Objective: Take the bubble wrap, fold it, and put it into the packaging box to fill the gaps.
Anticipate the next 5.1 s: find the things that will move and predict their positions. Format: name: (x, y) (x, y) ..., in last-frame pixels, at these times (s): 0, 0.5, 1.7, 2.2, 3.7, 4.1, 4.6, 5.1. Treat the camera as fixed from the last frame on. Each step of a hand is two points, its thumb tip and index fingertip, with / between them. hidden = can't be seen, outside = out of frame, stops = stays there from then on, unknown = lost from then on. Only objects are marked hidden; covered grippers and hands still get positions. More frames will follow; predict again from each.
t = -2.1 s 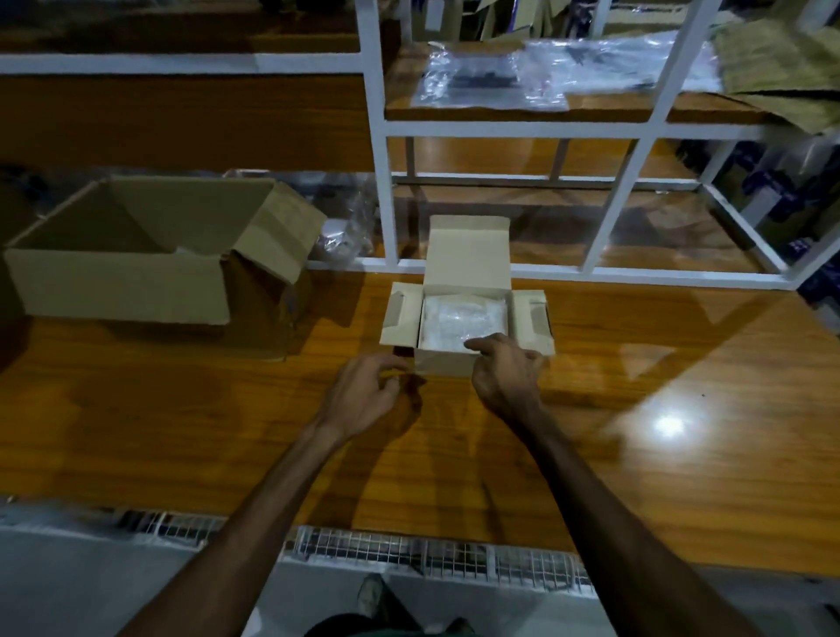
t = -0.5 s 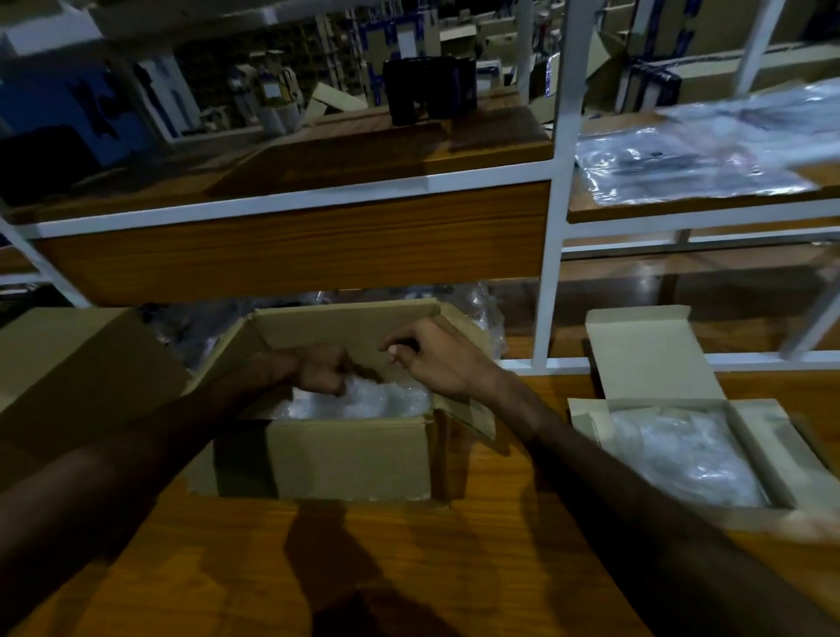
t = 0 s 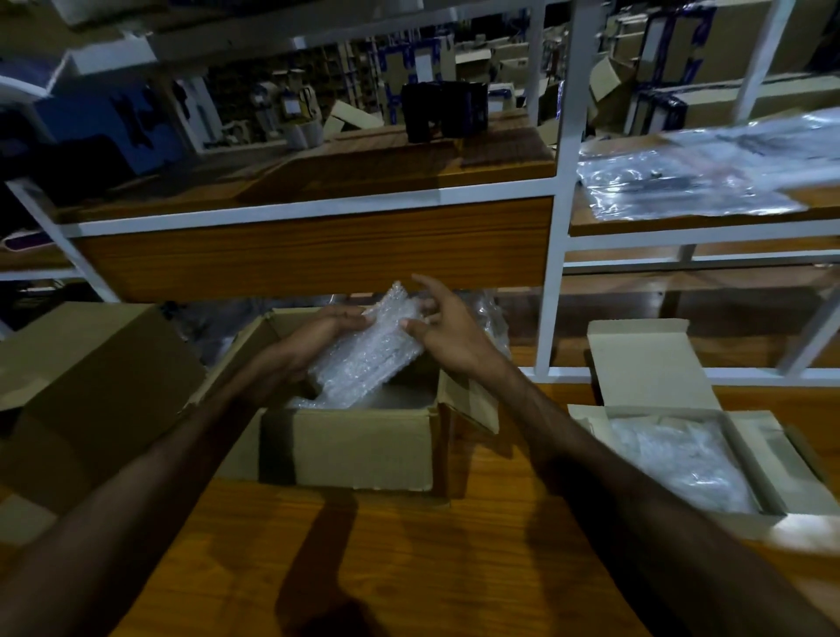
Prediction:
bubble wrap sheet: (367, 355) (448, 333) (667, 631) outside outside outside outside outside
left hand: (368, 318)/(381, 327) (431, 301)/(445, 297) (614, 587)/(613, 589) (425, 614)/(425, 587) (435, 601)/(415, 579) outside/(544, 634) outside/(450, 601) outside
right hand: (404, 321)/(415, 274) (452, 298)/(493, 257) (739, 561)/(707, 567) outside outside/(833, 633) outside/(655, 630) outside/(813, 629) outside

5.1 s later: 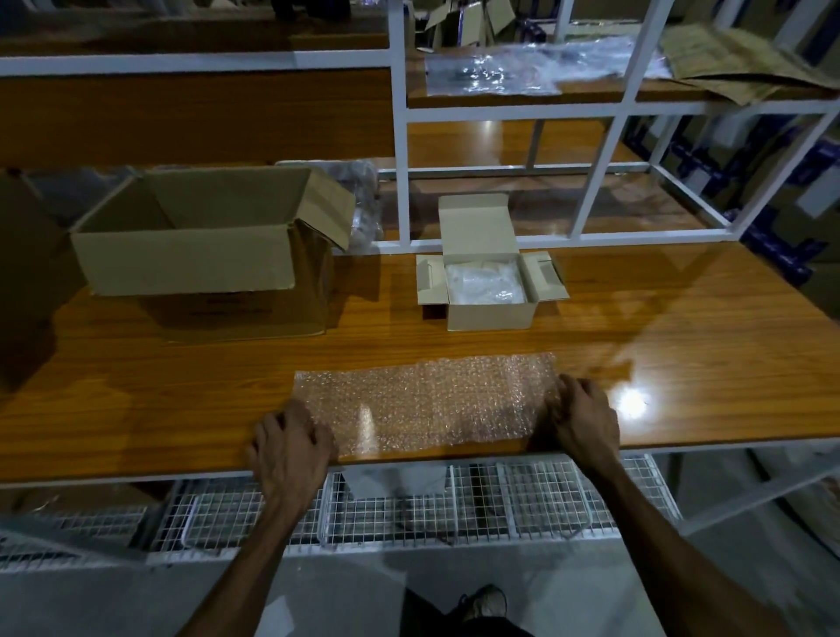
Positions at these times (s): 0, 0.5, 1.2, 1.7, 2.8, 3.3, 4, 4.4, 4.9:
bubble wrap sheet: (427, 403) (436, 405) (478, 389) (478, 395) (479, 397) (518, 390) (517, 380) (533, 378) (525, 373)
left hand: (322, 431)/(301, 416) (331, 427)/(318, 445) (531, 423)/(515, 385) (462, 417)/(451, 382) (438, 411)/(428, 404) (520, 383)/(533, 384) (535, 424)/(527, 417) (553, 412)/(557, 411) (527, 421)/(526, 378)
right hand: (546, 405)/(561, 384) (558, 413)/(572, 420) (556, 413)/(570, 418) (476, 390)/(480, 362) (509, 401)/(558, 366) (535, 395)/(568, 362) (569, 386)/(580, 372) (574, 361)/(573, 403) (529, 411)/(535, 364)

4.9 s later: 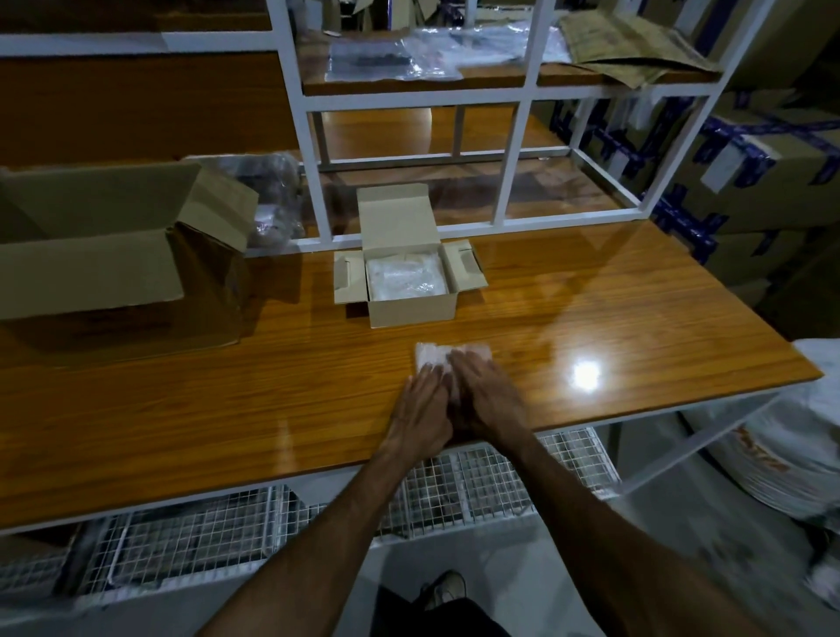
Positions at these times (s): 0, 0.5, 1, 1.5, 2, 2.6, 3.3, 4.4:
bubble wrap sheet: (446, 365) (453, 386) (459, 371) (460, 322) (431, 288) (408, 270) (406, 273) (406, 278)
left hand: (451, 413)/(448, 369) (430, 390)/(431, 372) (436, 374)/(435, 374) (431, 331)/(412, 311) (422, 307)/(407, 267) (391, 281)/(383, 267) (409, 280)/(396, 252) (385, 306)/(385, 254)
right hand: (451, 403)/(456, 355) (477, 393)/(486, 353) (465, 372)/(478, 345) (479, 314)/(496, 283) (448, 286)/(444, 261) (423, 275)/(419, 253) (405, 280)/(411, 257) (430, 295)/(416, 257)

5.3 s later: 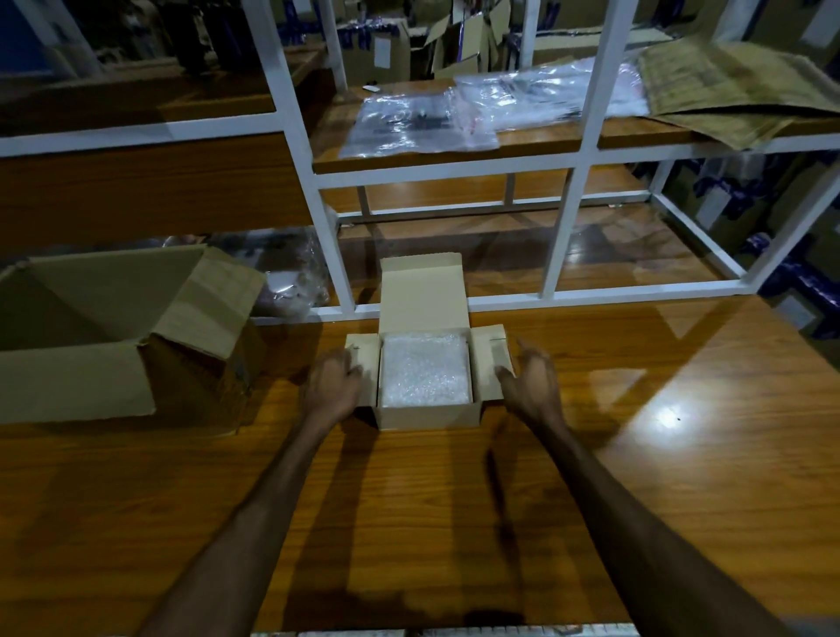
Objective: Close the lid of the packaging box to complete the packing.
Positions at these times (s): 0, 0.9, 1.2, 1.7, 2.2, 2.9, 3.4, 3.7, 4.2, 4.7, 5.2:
left hand: (361, 365)/(352, 356) (362, 373)/(346, 365) (382, 362)/(381, 353) (399, 384)/(404, 372) (399, 378)/(401, 370) (404, 375)/(398, 369) (395, 387)/(361, 343) (379, 377)/(345, 347) (389, 362)/(353, 327) (394, 394)/(375, 365) (401, 409)/(385, 382)
right hand: (494, 367)/(513, 344) (495, 363)/(505, 359) (484, 351)/(479, 351) (453, 355)/(456, 353) (451, 372)/(448, 368) (443, 357)/(454, 308) (455, 354)/(464, 313) (471, 375)/(457, 336) (474, 347)/(470, 321) (468, 380)/(466, 347) (468, 392)/(468, 358)

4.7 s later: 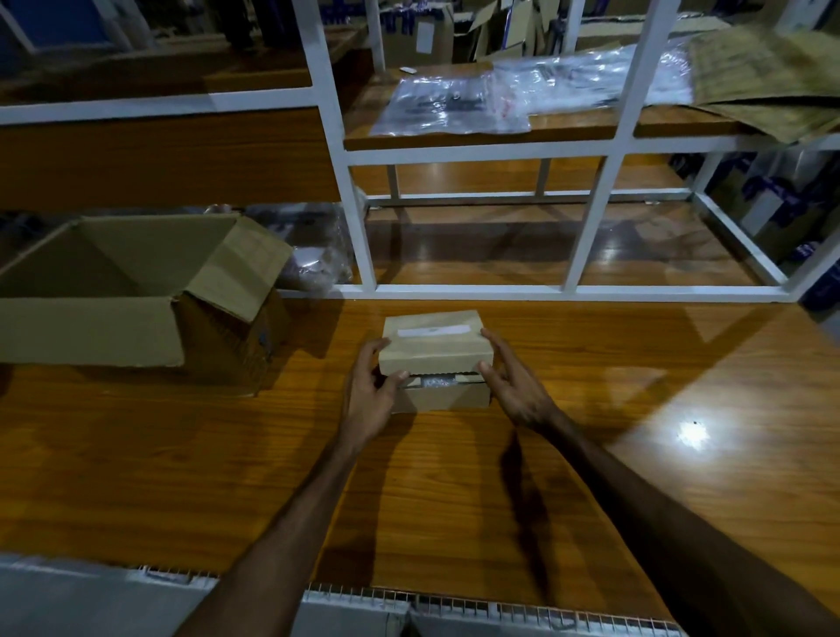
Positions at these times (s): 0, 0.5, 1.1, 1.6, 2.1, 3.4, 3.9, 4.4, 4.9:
left hand: (406, 369)/(390, 340) (412, 385)/(398, 359) (400, 389)/(392, 371) (397, 393)/(400, 386) (414, 402)/(419, 389) (414, 398)/(421, 385) (399, 388)/(396, 383) (408, 405)/(395, 383) (403, 375)/(379, 341)
right hand: (479, 362)/(480, 330) (478, 374)/(482, 341) (482, 376)/(482, 353) (478, 370)/(490, 362) (475, 374)/(490, 359) (476, 377)/(487, 361) (488, 380)/(487, 374) (480, 389)/(479, 368) (468, 377)/(488, 337)

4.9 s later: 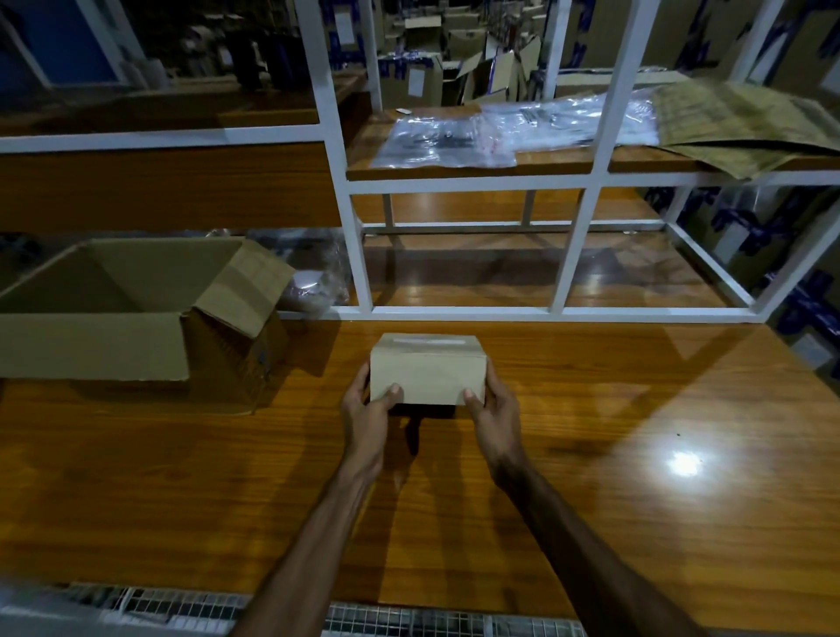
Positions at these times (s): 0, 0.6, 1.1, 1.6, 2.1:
small cardboard box with lid: (428, 370) (452, 353) (451, 353) (445, 345) (432, 362)
left hand: (402, 388)/(378, 356) (391, 360)/(384, 331) (392, 364)/(384, 331) (413, 372)/(393, 321) (397, 397)/(391, 355)
right hand: (463, 389)/(481, 351) (433, 379)/(466, 337) (456, 369)/(487, 330) (507, 365)/(508, 336) (475, 387)/(495, 363)

